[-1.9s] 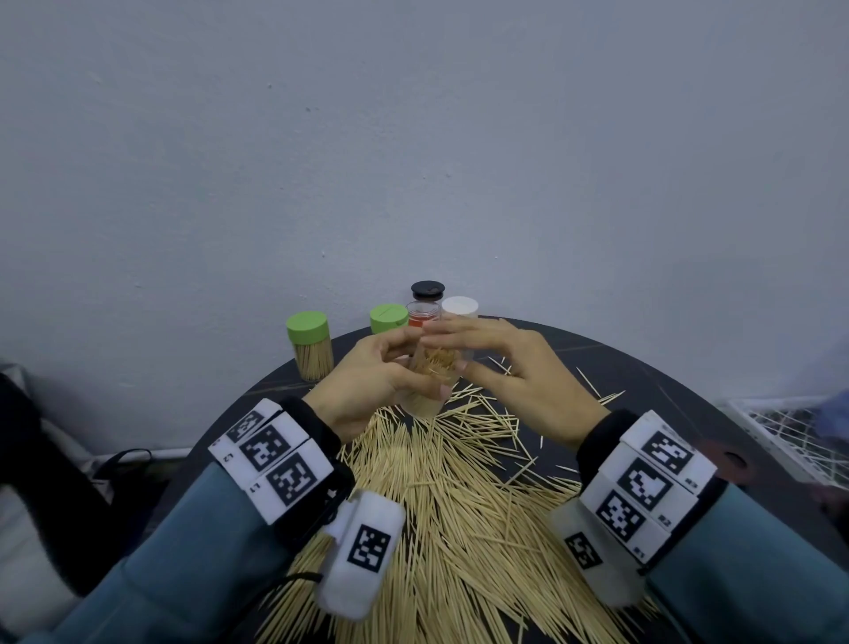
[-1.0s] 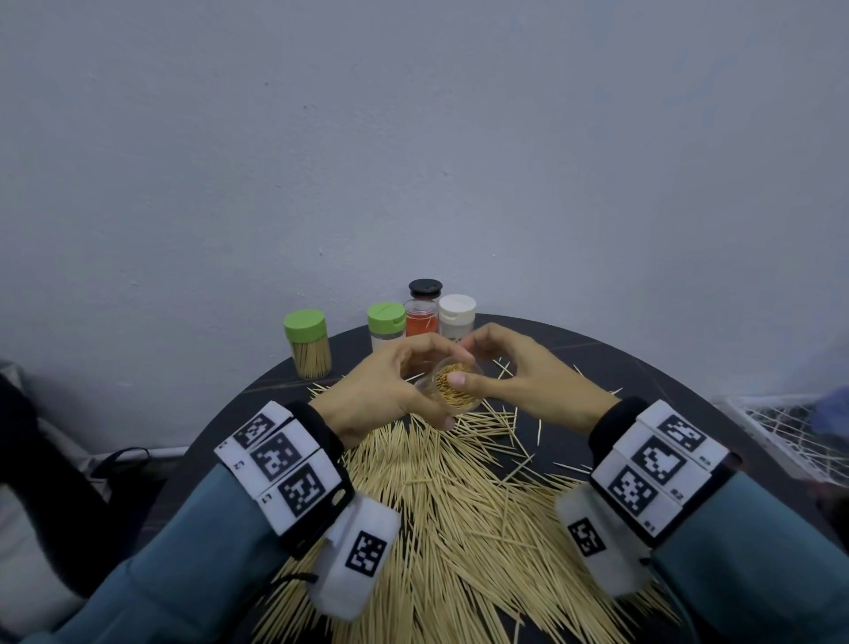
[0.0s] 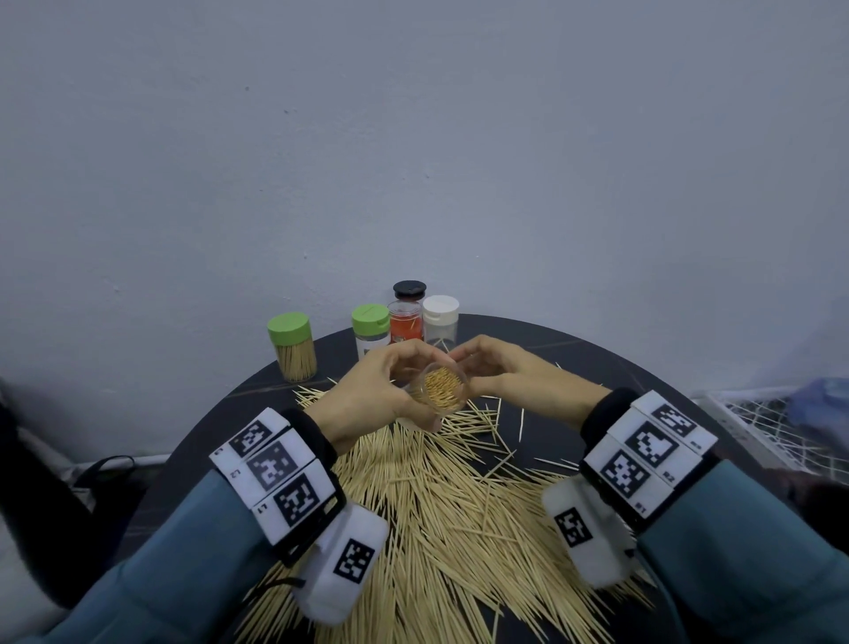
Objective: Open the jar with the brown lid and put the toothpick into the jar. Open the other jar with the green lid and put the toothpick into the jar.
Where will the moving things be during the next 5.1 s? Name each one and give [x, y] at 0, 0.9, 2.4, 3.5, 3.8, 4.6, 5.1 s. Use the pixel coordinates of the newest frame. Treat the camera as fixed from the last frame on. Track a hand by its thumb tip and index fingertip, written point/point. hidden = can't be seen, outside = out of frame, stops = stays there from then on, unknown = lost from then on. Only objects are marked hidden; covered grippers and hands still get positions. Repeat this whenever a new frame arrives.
clear toothpick jar: [438, 389] [695, 422] [505, 395] [313, 376] [270, 381] [287, 390] [280, 377]
brown lid: hidden [702, 444] [508, 366] [310, 333] [264, 343] [276, 339] [265, 346]
left hand: [441, 429]/[453, 367] [648, 412]/[640, 368] [478, 387]/[480, 347] [313, 365]/[293, 331] [273, 374]/[250, 349] [293, 347]/[255, 306] [404, 336]/[364, 284]
right hand: [451, 391]/[441, 360] [682, 473]/[647, 416] [466, 339]/[458, 333] [463, 465]/[429, 435] [458, 478]/[423, 448] stops

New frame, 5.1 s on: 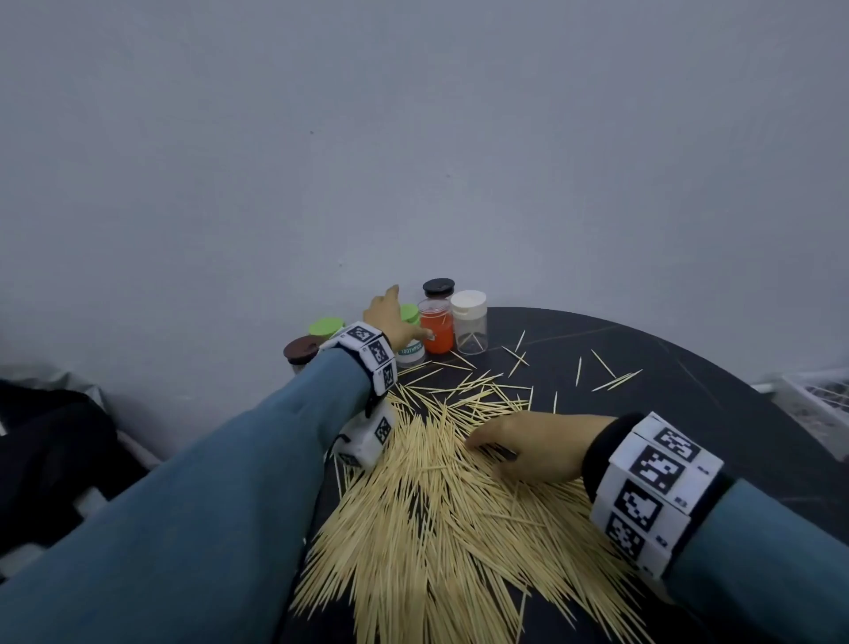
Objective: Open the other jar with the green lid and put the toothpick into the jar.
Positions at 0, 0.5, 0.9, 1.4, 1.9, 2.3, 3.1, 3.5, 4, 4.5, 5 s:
clear jar with white and green label: [410, 351] [421, 347] [453, 335] [461, 382] [454, 392] [451, 386] [482, 375] [583, 443] [610, 449] [596, 452] [528, 412]
green lid: [409, 313] [415, 314] [441, 295] [478, 337] [481, 346] [479, 344] [549, 354] [689, 430] [732, 458] [712, 441] [712, 441]
left hand: [433, 332]/[393, 285] [429, 328]/[401, 301] [462, 323]/[446, 281] [499, 365]/[478, 317] [498, 381]/[487, 327] [489, 386]/[483, 338] [520, 388]/[504, 334] [600, 457]/[596, 388] [617, 457]/[613, 388] [608, 452]/[607, 384] [554, 412]/[549, 350]
right hand: [489, 465]/[459, 436] [487, 466]/[455, 438] [491, 463]/[461, 437] [513, 320]/[497, 335] [464, 350]/[471, 328] [465, 355]/[465, 316] [533, 369]/[537, 332] [684, 443]/[647, 396] [699, 437]/[676, 409] [707, 517]/[705, 497] [592, 486]/[585, 477]

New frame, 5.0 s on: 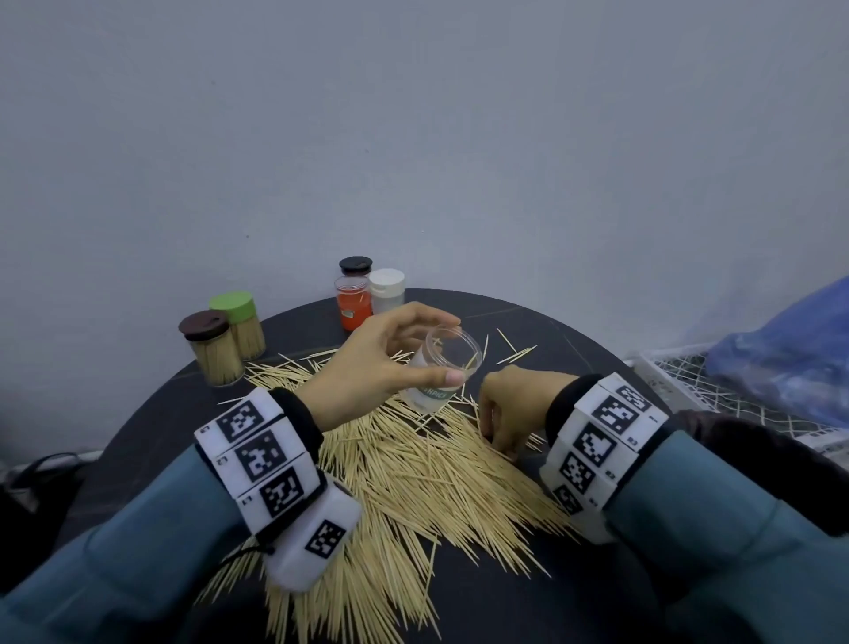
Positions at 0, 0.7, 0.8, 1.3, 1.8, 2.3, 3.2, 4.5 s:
clear jar with white and green label: [440, 368] [417, 361] [415, 361] [405, 354] [386, 340] [373, 346] [380, 342] [358, 332]
bunch of toothpicks: hidden hidden hidden [446, 420] [428, 387] [455, 253] [406, 289] [373, 314]
left hand: [463, 376]/[461, 322] [440, 365]/[437, 314] [439, 364]/[435, 314] [429, 358]/[425, 309] [406, 336]/[400, 291] [393, 343]/[392, 300] [397, 331]/[404, 295] [374, 318]/[374, 292]
right hand: [494, 445]/[489, 438] [449, 445]/[454, 417] [446, 435]/[456, 423] [422, 396]/[420, 423] [403, 367]/[399, 373] [445, 236]/[433, 236] [397, 288]/[365, 287] [386, 401]/[397, 360]

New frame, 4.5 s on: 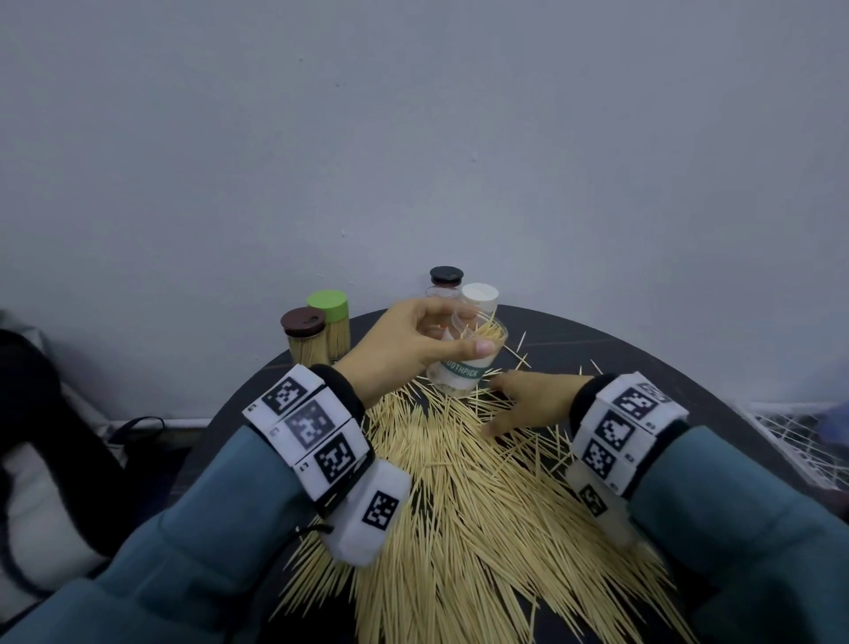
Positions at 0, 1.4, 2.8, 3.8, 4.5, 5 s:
clear jar with white and green label: [467, 355] [462, 353] [483, 366] [473, 361] [444, 331] [429, 331]
bunch of toothpicks: hidden [506, 421] [502, 326] [487, 333] hidden hidden
left hand: [493, 344]/[484, 312] [488, 343]/[482, 314] [504, 352]/[507, 322] [493, 344]/[491, 307] [465, 320]/[467, 291] [451, 316]/[446, 290]
right hand: [475, 426]/[484, 381] [492, 394]/[483, 412] [503, 284]/[477, 300] [499, 311]/[471, 305] [471, 389]/[477, 399] [417, 447]/[453, 419]

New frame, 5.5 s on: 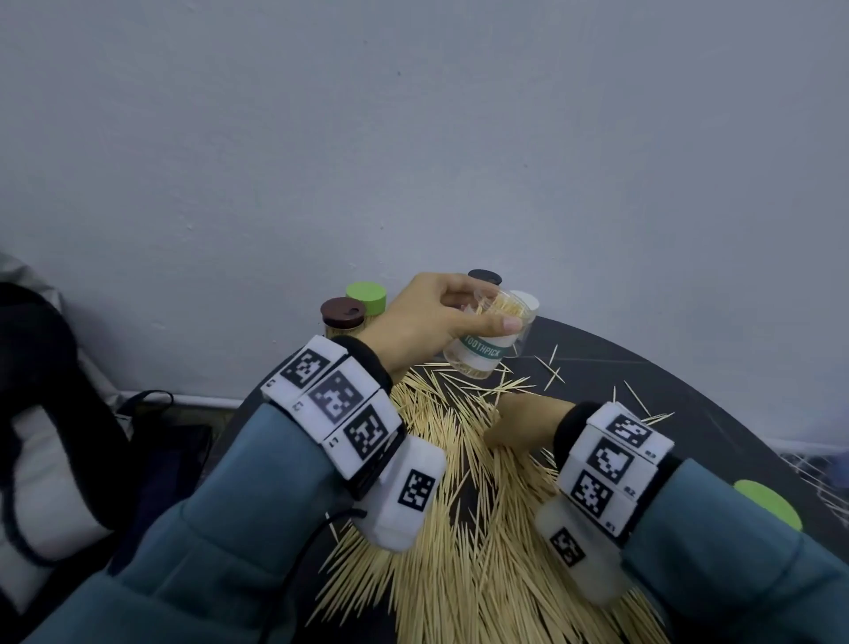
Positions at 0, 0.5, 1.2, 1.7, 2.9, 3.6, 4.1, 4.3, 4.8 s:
clear jar with white and green label: [487, 336] [492, 345] [506, 369] [516, 379] [533, 383] [494, 350] [494, 356] [498, 356] [501, 357]
bunch of toothpicks: hidden [520, 423] [552, 398] [613, 325] [554, 355] hidden hidden hidden hidden
left hand: [515, 322]/[504, 296] [521, 333]/[512, 304] [537, 361]/[529, 330] [558, 372]/[543, 335] [571, 377]/[565, 331] [531, 376]/[521, 313] [534, 385]/[525, 323] [537, 385]/[525, 324] [539, 372]/[522, 320]
right hand: [483, 431]/[494, 428] [505, 412]/[500, 426] [541, 378]/[531, 382] [616, 293]/[616, 288] [565, 312]/[524, 303] [525, 349]/[529, 340] [521, 364]/[521, 357] [530, 354]/[525, 344] [564, 359]/[572, 369]

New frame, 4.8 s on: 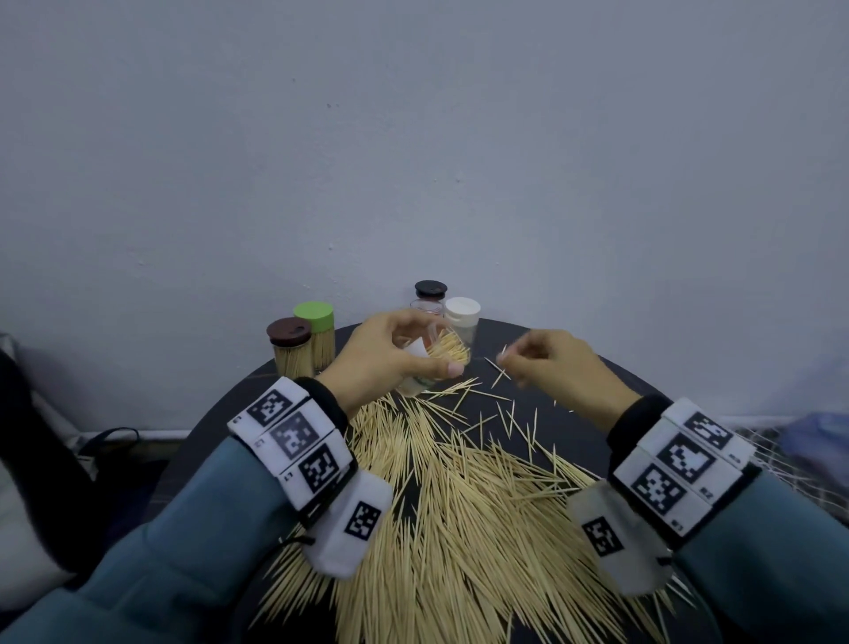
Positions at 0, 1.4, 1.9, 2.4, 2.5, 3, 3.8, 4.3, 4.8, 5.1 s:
clear jar with white and green label: [431, 359] [431, 360] [425, 358] [438, 377] [443, 382] [457, 374] [457, 379] [457, 385] [450, 372] [438, 359]
bunch of toothpicks: hidden [479, 445] [491, 401] [530, 304] [528, 300] [483, 322] [474, 356] [478, 363] hidden hidden
left hand: [462, 369]/[450, 323] [463, 363]/[451, 319] [460, 360]/[446, 313] [472, 384]/[465, 338] [479, 390]/[471, 346] [482, 359]/[479, 326] [493, 374]/[477, 333] [485, 380]/[483, 339] [478, 371]/[475, 329] [473, 358]/[458, 316]
right hand: [489, 355]/[499, 364] [471, 443]/[477, 455] [479, 379]/[468, 382] [535, 273]/[528, 271] [531, 275]/[524, 273] [478, 312]/[451, 306] [485, 314]/[450, 324] [502, 310]/[473, 345] [472, 339]/[441, 322] [480, 327]/[448, 322]

